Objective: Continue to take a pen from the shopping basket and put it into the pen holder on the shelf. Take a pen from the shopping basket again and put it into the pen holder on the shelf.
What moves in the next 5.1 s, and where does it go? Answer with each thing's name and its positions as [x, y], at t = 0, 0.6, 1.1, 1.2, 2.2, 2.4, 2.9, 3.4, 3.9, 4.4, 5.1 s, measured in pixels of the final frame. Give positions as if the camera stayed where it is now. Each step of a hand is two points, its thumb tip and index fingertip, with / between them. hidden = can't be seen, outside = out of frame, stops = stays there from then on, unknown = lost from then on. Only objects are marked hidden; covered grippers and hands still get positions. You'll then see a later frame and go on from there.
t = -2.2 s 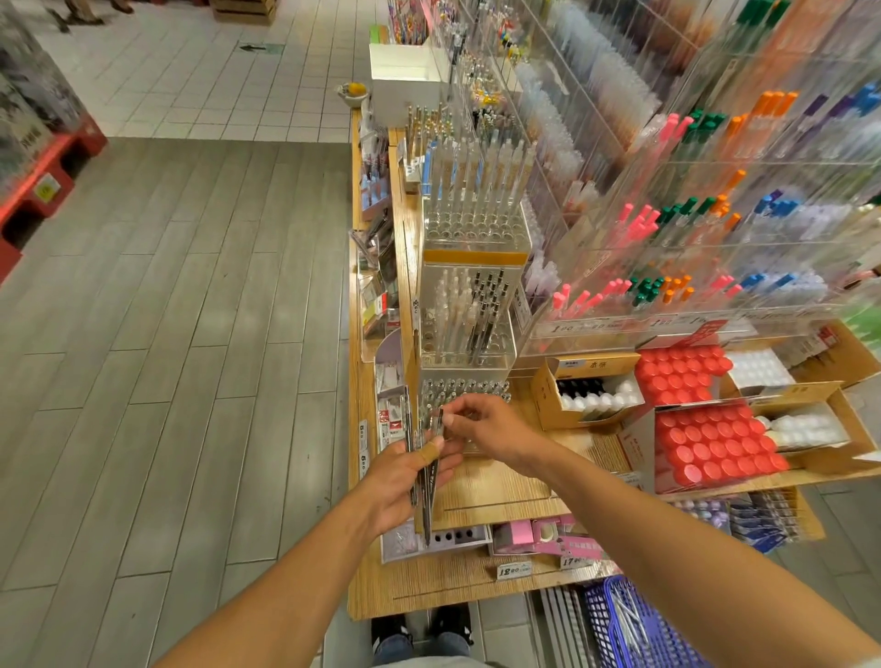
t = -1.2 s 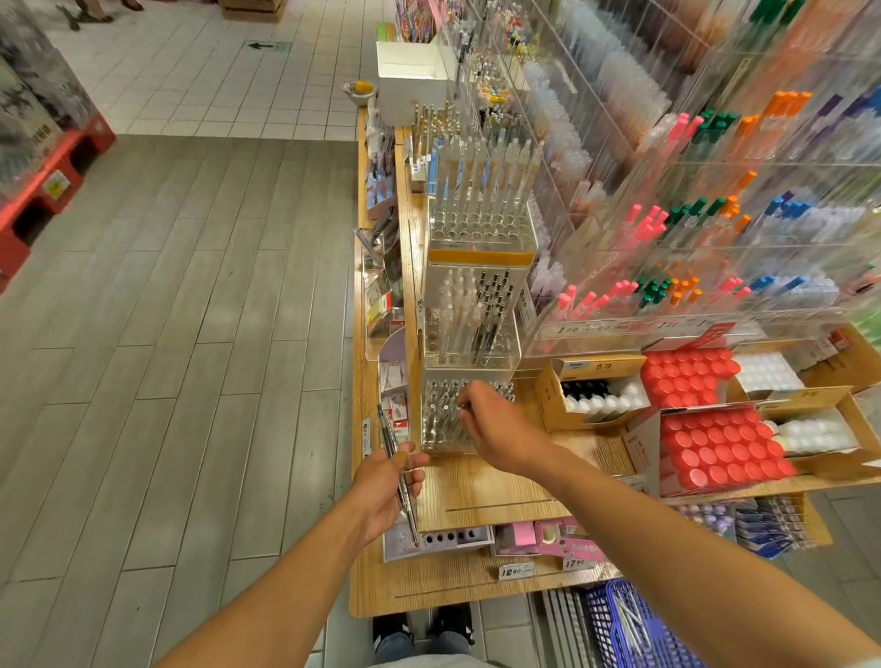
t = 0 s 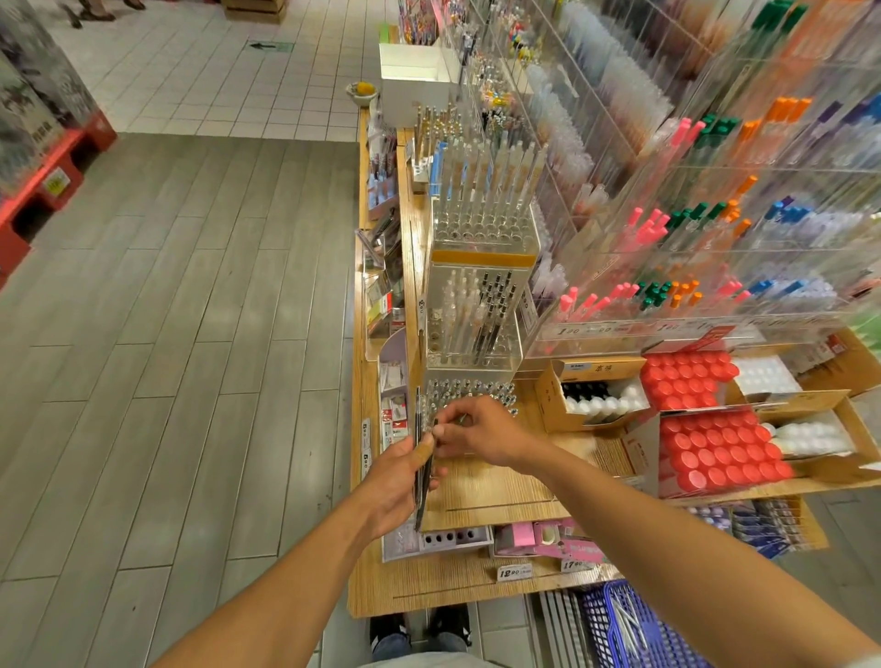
dark gel pen: [427, 468] [448, 418] [437, 427] [437, 428] hidden hidden hidden hidden hidden hidden hidden
dark gel pen: [418, 457] [378, 432] [387, 428] [390, 427] [410, 415] [412, 412] [420, 419] hidden hidden hidden hidden
left hand: [433, 438]/[449, 434] [396, 427]/[399, 420] [389, 413]/[402, 421] [392, 414]/[404, 422] [411, 414]/[419, 399] [420, 423]/[427, 406] [423, 428]/[423, 416] [426, 436]/[431, 428] [422, 436]/[426, 415] [423, 433]/[428, 409] [437, 447]/[450, 454]
right hand: [435, 432]/[436, 430] [455, 414]/[460, 411] [450, 428]/[454, 426] [448, 425]/[453, 423] [506, 429]/[508, 409] [506, 430]/[507, 420] [507, 427]/[511, 420] [508, 427]/[510, 422] [517, 395]/[515, 388] [500, 410]/[503, 405] [561, 435]/[544, 429]

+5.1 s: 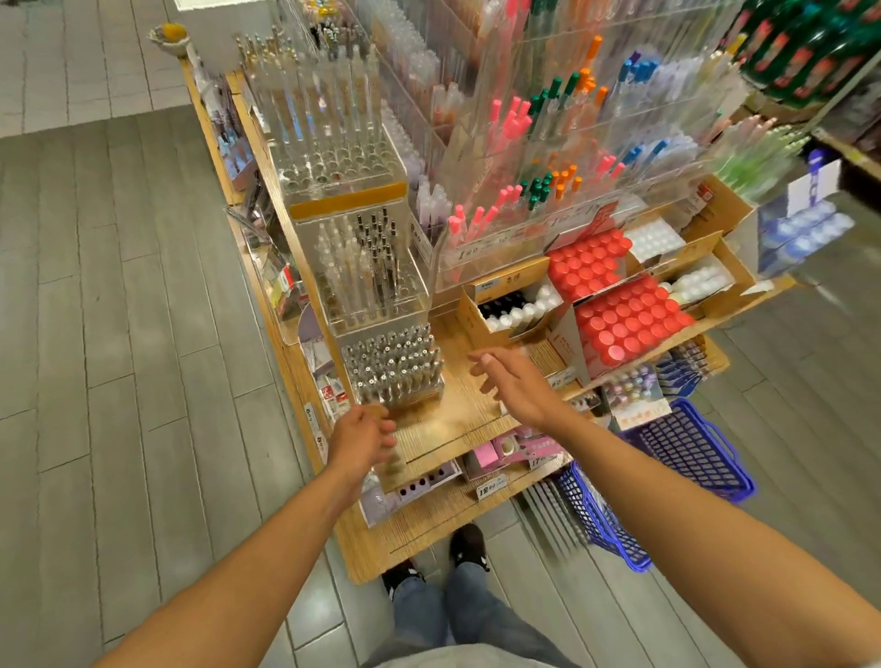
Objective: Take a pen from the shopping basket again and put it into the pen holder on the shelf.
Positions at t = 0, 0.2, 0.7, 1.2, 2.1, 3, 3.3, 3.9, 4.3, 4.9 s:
bunch of white pens: hidden hidden hidden hidden hidden hidden [603, 479] [585, 485] stops
left hand: [372, 411]/[387, 412] [414, 410]/[432, 422] [617, 490]/[625, 495] [671, 504]/[678, 508] [614, 454]/[618, 456] [603, 457]/[601, 460] [604, 465]/[603, 470] [584, 467]/[591, 469] [598, 459]/[593, 467] [594, 461]/[595, 467]
right hand: [484, 357]/[469, 356] [552, 389]/[532, 391] [741, 516]/[718, 517] [741, 531]/[739, 539] [615, 514]/[613, 515] [606, 495]/[614, 498] [600, 486]/[605, 485] [602, 481]/[598, 474] [611, 488]/[617, 488] [614, 476]/[614, 477]

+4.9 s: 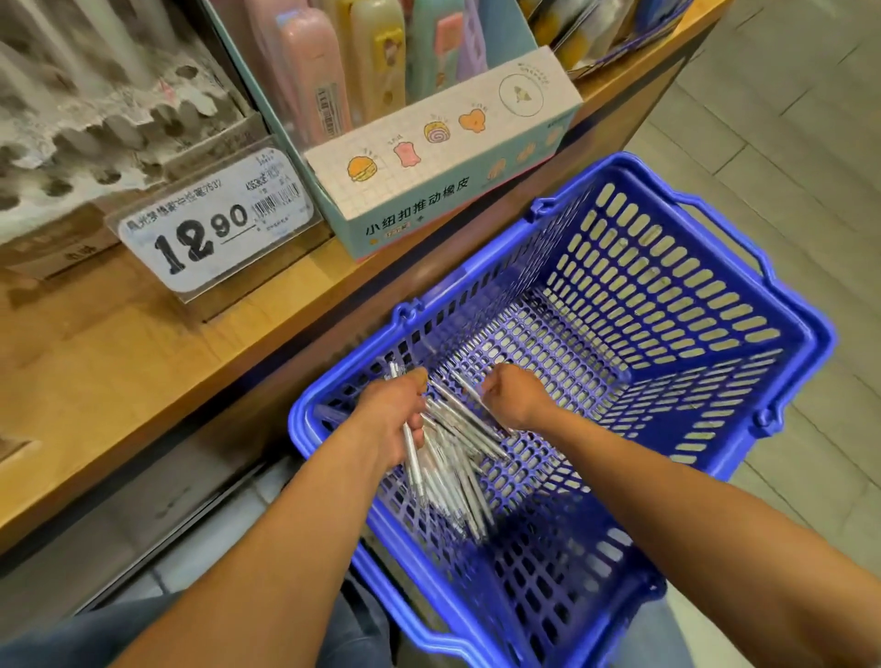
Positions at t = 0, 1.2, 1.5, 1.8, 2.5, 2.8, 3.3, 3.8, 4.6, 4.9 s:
left hand: [425, 375]/[427, 391] [445, 387]/[440, 395] [441, 395]/[442, 400] [437, 400]/[437, 407] [442, 397]/[436, 406] [435, 399]/[434, 404] [447, 398]/[440, 411] [447, 406]/[448, 414] [447, 400]/[438, 404] [479, 384]/[459, 398]
right hand: [493, 393]/[493, 398] [439, 417]/[447, 424] [475, 404]/[482, 403] [483, 415]/[484, 402] [432, 433]/[438, 435] [493, 422]/[494, 422] [482, 423]/[491, 426] [438, 432]/[439, 432] [466, 418]/[472, 421] [458, 396]/[452, 394]

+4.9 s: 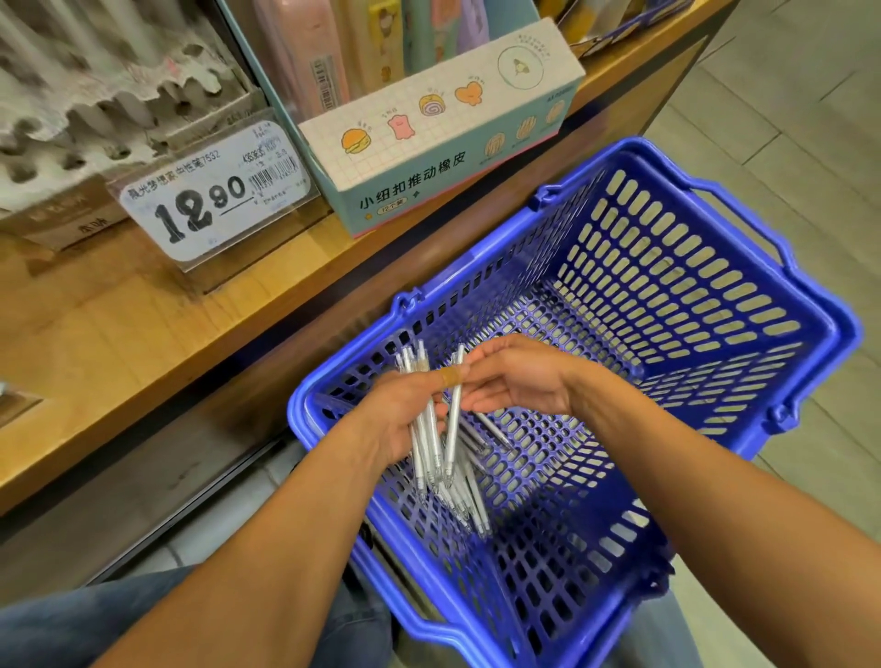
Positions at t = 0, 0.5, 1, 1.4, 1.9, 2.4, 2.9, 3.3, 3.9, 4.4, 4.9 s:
bunch of white pens: [424, 420] [427, 425] [407, 433] [403, 448] [353, 439] [357, 439] [366, 439] [368, 434] [376, 433] [365, 439] [367, 436]
left hand: [479, 369]/[462, 385] [456, 406]/[449, 401] [433, 406]/[435, 407] [453, 383]/[472, 401] [387, 400]/[383, 402] [402, 399]/[385, 395] [411, 401]/[408, 397] [407, 394]/[407, 394] [424, 386]/[434, 376] [409, 406]/[393, 387] [401, 397]/[396, 390]
right hand: [458, 381]/[453, 379] [481, 386]/[480, 384] [486, 420]/[495, 422] [418, 439]/[429, 418] [468, 450]/[476, 455] [435, 379]/[447, 381] [407, 347]/[414, 354] [449, 434]/[457, 432] [415, 349]/[417, 352] [444, 383]/[446, 393] [473, 420]/[479, 420]

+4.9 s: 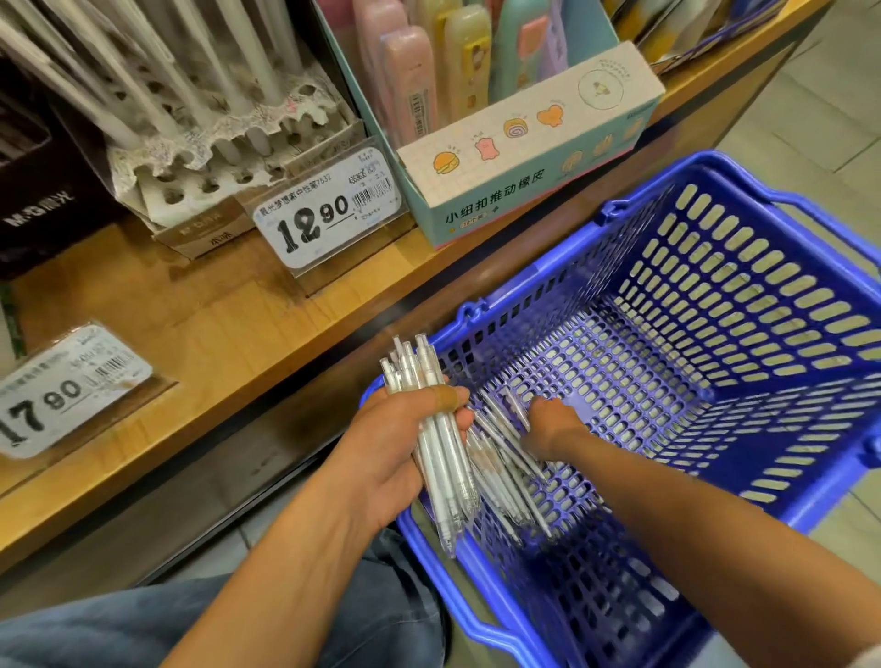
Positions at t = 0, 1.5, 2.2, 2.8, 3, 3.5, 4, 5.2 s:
bunch of white pens: [435, 438] [437, 438] [432, 481] hidden hidden hidden hidden hidden
white pen: hidden [507, 401] [626, 447] hidden hidden hidden hidden hidden
left hand: [467, 402]/[464, 395] [469, 397]/[470, 398] [484, 436]/[473, 433] unknown
right hand: [528, 433]/[534, 434] [510, 417]/[520, 411] [604, 404]/[627, 446] unknown

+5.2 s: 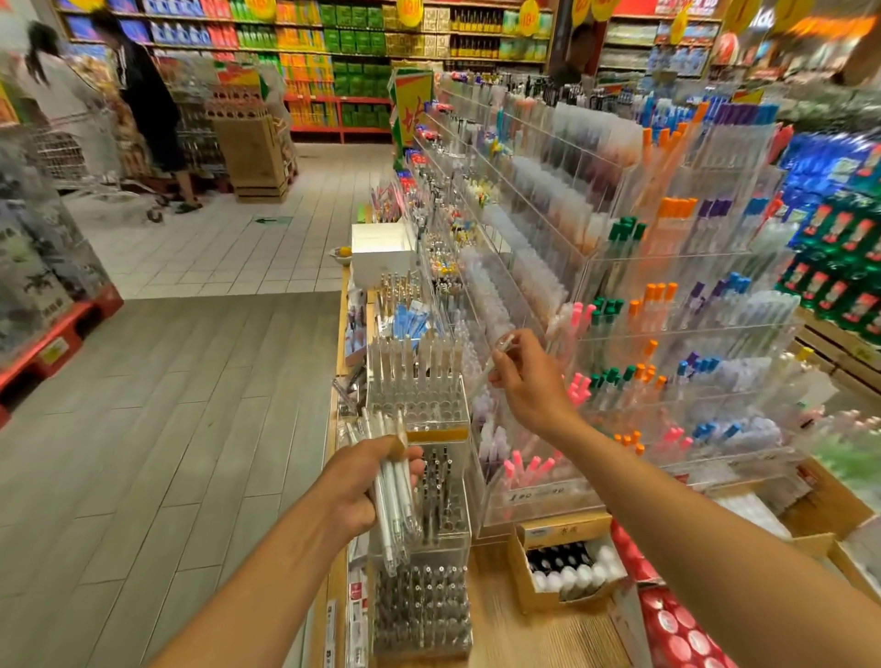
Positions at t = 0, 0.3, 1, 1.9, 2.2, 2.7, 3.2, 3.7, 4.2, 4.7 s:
bunch of white pens: [390, 486] [390, 482] [397, 471] [403, 467] [391, 472] [389, 469] [392, 462] [390, 466] [381, 462] [381, 459]
white pen: [493, 361] [481, 356] [456, 368] hidden hidden hidden hidden hidden hidden hidden
white pen: hidden hidden hidden [435, 444] [463, 351] [444, 363] hidden hidden hidden hidden
white pen: hidden hidden hidden hidden hidden hidden [411, 438] [436, 398] [437, 343] [429, 356]
left hand: [407, 463]/[418, 461] [407, 457]/[419, 456] [415, 448]/[425, 446] [427, 445]/[434, 438] [407, 444]/[410, 443] [404, 444]/[408, 439] [418, 432]/[420, 430] [416, 431]/[422, 433] [399, 431]/[408, 436] [402, 427]/[412, 432]
right hand: [496, 350]/[499, 356] [482, 346]/[485, 350] [453, 364]/[463, 353] [437, 395]/[440, 412] [476, 320]/[480, 317] [445, 352]/[446, 344] [427, 370]/[434, 371] [450, 341]/[447, 348] [436, 331]/[440, 324] [429, 345]/[432, 329]

